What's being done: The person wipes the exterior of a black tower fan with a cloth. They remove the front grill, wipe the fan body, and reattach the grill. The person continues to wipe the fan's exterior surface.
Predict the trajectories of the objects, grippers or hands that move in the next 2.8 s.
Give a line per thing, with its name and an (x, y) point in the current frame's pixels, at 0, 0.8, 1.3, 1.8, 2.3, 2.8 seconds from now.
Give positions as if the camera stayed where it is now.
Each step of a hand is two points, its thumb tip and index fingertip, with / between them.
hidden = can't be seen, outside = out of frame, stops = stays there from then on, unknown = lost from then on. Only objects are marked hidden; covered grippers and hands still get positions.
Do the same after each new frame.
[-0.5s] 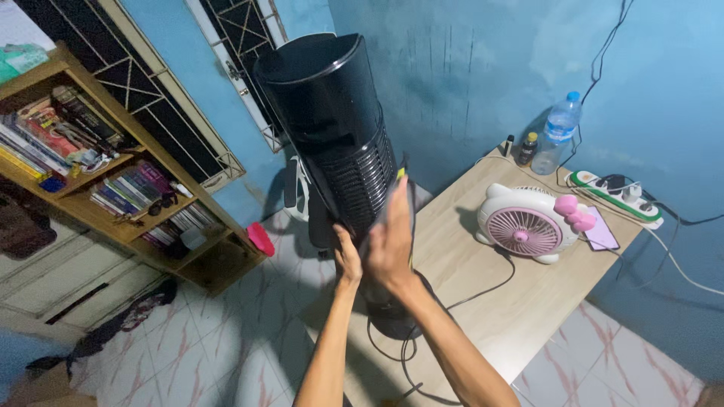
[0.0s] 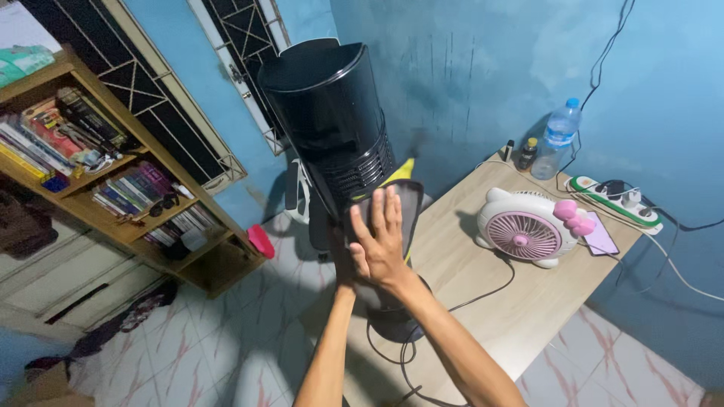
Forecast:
black tower fan: (355, 176) (358, 179) (348, 162) (341, 176) (341, 189) (343, 186)
gray and yellow cloth: (396, 209) (377, 218) (377, 206) (378, 216) (396, 287) (369, 328)
left hand: (346, 229)/(345, 215) (359, 229)/(348, 211) (366, 227)/(338, 209) (342, 233)/(347, 223) (388, 241)/(335, 213) (386, 236)/(336, 213)
right hand: (360, 237)/(364, 201) (382, 182)/(391, 142) (335, 222)/(311, 206) (388, 177)/(391, 135) (414, 251)/(404, 242) (394, 291)/(409, 281)

